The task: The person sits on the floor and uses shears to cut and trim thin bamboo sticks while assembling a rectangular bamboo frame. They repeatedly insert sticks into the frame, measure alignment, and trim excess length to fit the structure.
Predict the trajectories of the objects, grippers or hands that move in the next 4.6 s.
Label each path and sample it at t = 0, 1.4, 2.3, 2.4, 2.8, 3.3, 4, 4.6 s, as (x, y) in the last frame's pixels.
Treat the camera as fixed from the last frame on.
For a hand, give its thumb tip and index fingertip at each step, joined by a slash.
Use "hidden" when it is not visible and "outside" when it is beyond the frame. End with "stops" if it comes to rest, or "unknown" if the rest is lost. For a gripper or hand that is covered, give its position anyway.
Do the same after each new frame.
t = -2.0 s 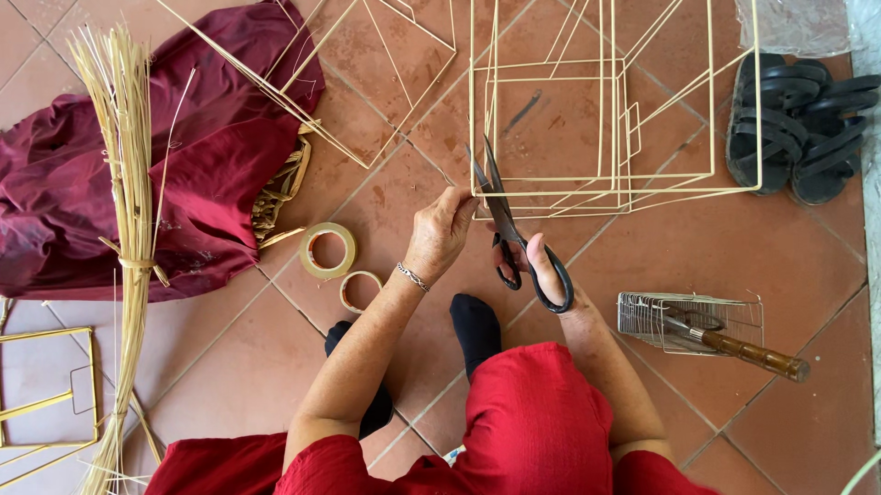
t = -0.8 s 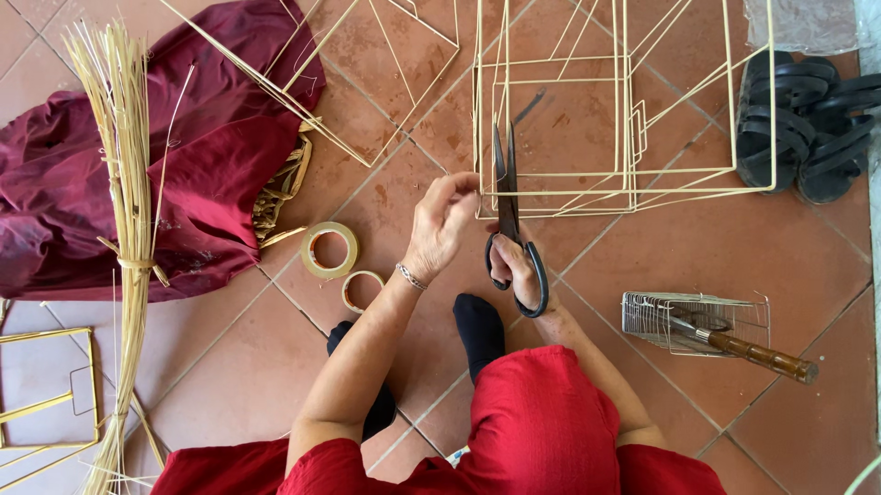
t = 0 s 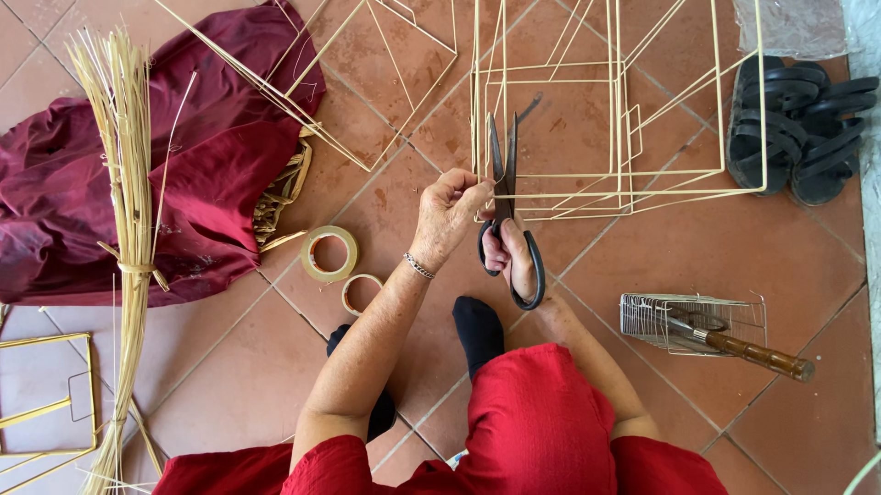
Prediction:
large black shears: (507, 210) (522, 277) (510, 267) (508, 266) (503, 261) (496, 252) (474, 233) (476, 251)
large rectangular bamboo frame: (611, 94) (591, 94) stops
left hand: (486, 187)/(487, 190) (499, 164)/(497, 167) (440, 181)/(453, 180) (435, 192)/(449, 191) (437, 206)/(447, 209) (435, 212)/(441, 216) (438, 223)/(443, 227) (405, 225)/(415, 234)
right hand: (508, 221)/(482, 217) (516, 305)/(511, 281) (528, 290)/(493, 277) (528, 288)/(494, 278) (516, 281)/(494, 270) (506, 263)/(490, 242) (479, 240)/(466, 225) (469, 263)/(470, 246)

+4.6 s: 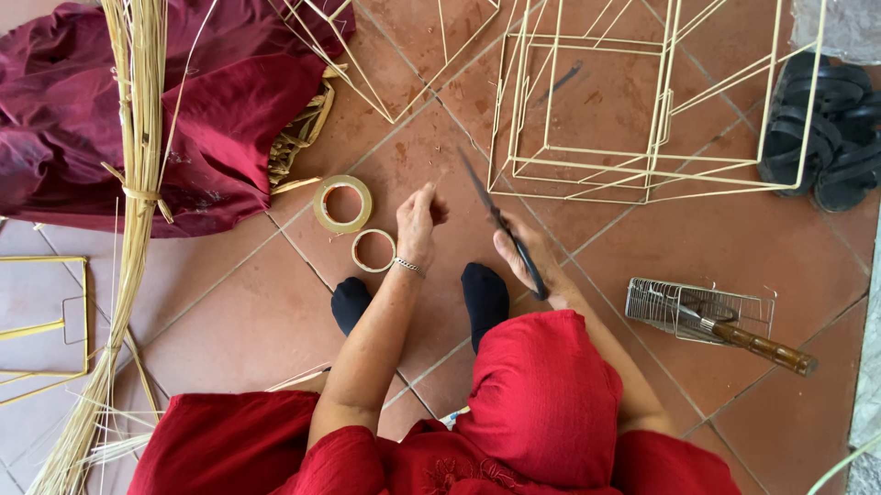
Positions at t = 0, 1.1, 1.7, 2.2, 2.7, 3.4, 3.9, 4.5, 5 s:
large black shears: (504, 226) (599, 302) (593, 335) (617, 261) (639, 213) (642, 191) (641, 186) (646, 182) (641, 176)
large rectangular bamboo frame: (637, 80) (596, 76) (582, 66) (509, 78) (506, 74) (506, 73) (505, 71) (501, 63) (501, 59)
left hand: (432, 190)/(440, 201) (468, 99)/(479, 77) (658, 234)/(681, 190) (430, 196)/(453, 206) (488, 208)/(495, 187) (481, 194)/(490, 194) (479, 195)/(488, 190) stops
right hand: (497, 237)/(496, 220) (585, 314)/(580, 301) (584, 345)/(582, 330) (596, 283)/(621, 267) (603, 233)/(647, 215) (599, 213)/(650, 194) (607, 210)/(653, 194) (621, 208)/(660, 193) (626, 198)/(654, 191)

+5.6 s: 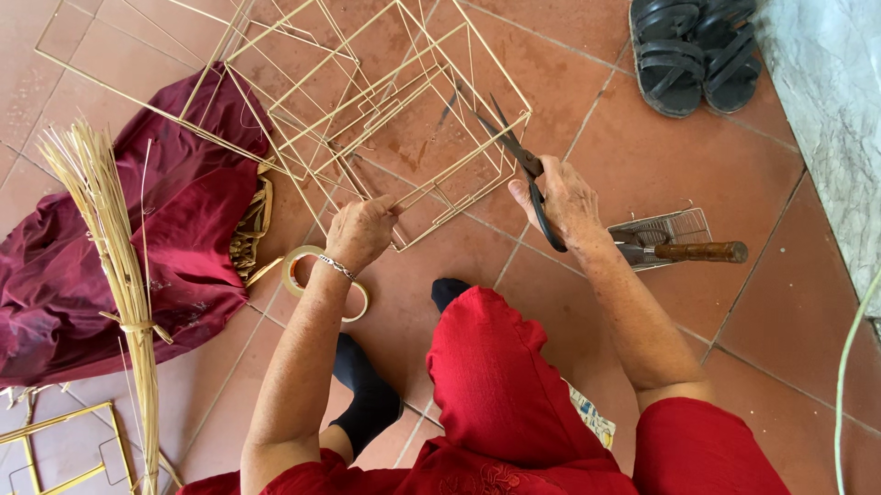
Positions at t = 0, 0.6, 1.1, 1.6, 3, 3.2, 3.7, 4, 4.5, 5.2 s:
right hand: (510, 188)/(536, 170) (512, 175)/(527, 171) (506, 183)/(529, 173) (512, 175)/(529, 163) (508, 176)/(528, 163) (506, 178)/(523, 174) (510, 179)/(525, 155) (518, 177)/(520, 173) (523, 180)/(527, 168) (519, 189)/(531, 171)

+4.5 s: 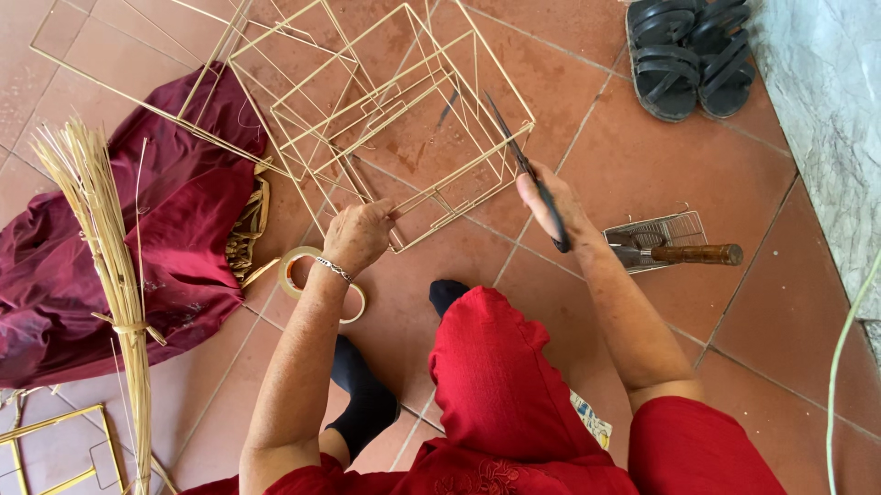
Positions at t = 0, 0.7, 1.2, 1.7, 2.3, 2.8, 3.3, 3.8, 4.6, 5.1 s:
large black shears: (527, 170) (527, 171) (525, 173) (535, 216) (566, 233) (570, 239) (560, 211) (537, 188) (558, 218) (530, 253)
left hand: (393, 220)/(393, 218) (393, 221)/(393, 219) (392, 222)/(394, 219) (392, 219)/(397, 215) (515, 131)/(519, 126) (507, 137)/(507, 137) (519, 124)/(534, 122) (543, 130)/(562, 119) (517, 116)/(527, 110) (502, 158)/(507, 152)
right hand: (521, 180)/(525, 168) (517, 189)/(529, 171) (514, 189)/(530, 176) (535, 219)/(531, 213) (574, 243)/(550, 234) (557, 252)/(564, 231) (537, 236)/(571, 204) (516, 201)/(544, 175) (549, 218)/(541, 219) (521, 267)/(529, 254)

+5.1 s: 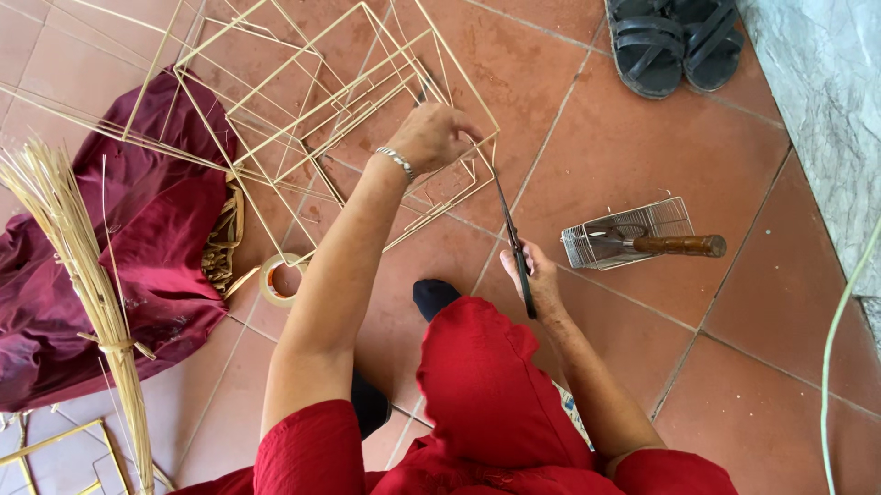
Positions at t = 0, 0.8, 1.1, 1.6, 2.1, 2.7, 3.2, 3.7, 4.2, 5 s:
large black shears: (513, 241) (514, 238) (517, 237) (512, 237) (512, 235) (508, 233) (515, 230) (503, 254) (524, 270) (469, 257)
left hand: (471, 147)/(477, 140) (467, 139)/(466, 138) (459, 141)/(458, 147) (456, 150)/(455, 149) (461, 156)/(462, 150) (461, 158)/(460, 162) (417, 178)/(418, 179) (462, 159)/(457, 154) (461, 155)/(458, 151) (296, 202)/(283, 186)
right hand: (505, 255)/(512, 241) (503, 257)/(513, 237) (507, 256)/(517, 236) (503, 259)/(512, 238) (504, 256)/(513, 235) (498, 255)/(509, 231) (506, 255)/(517, 225) (493, 273)/(506, 253) (530, 299)/(539, 266) (513, 120)/(501, 91)

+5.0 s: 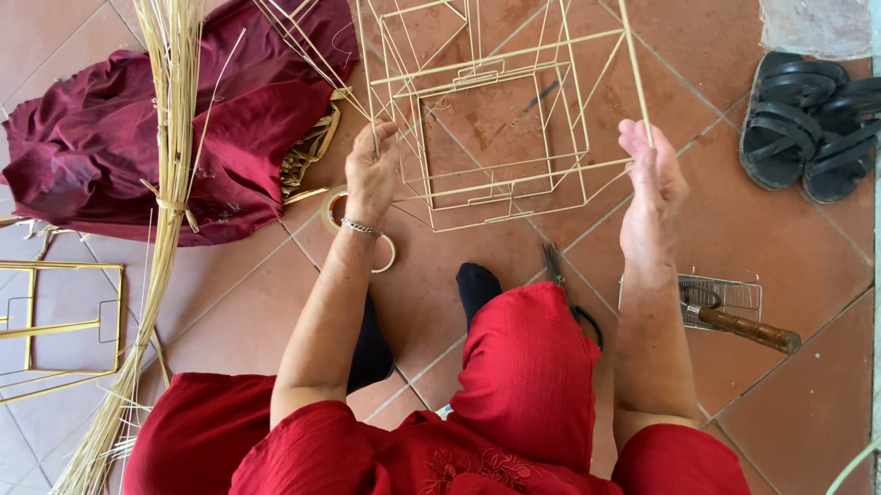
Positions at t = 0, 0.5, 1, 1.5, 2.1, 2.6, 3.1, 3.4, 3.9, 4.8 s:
large rectangular bamboo frame: (502, 76) (540, 128) (206, 160) (75, 163) (60, 168) (28, 209) (83, 249) (138, 289) (193, 285) (181, 271)
smaller rectangular bamboo frame: (485, 117) (485, 117) (485, 117) (586, 51) outside stops
rectangular bamboo frame: (365, 34) (365, 34) (365, 34) (365, 34) (365, 34) (391, 2) (522, 30) (509, 38) (494, 48) (494, 48)
thin small tape roll: (377, 252) (377, 252) (377, 252) (377, 252) (377, 252) (377, 252) (377, 252) (377, 252) (377, 252) (364, 175)
left hand: (402, 142)/(396, 123) (151, 99)/(230, 132) outside outside outside outside outside outside/(20, 350) (100, 372)/(124, 357) (120, 332)/(115, 324)
right hand: (651, 153)/(646, 123) outside (602, 91)/(613, 89) (672, 53)/(667, 46) outside outside outside (596, 3)/(596, 11) (373, 169)/(372, 162) (365, 163)/(368, 158)

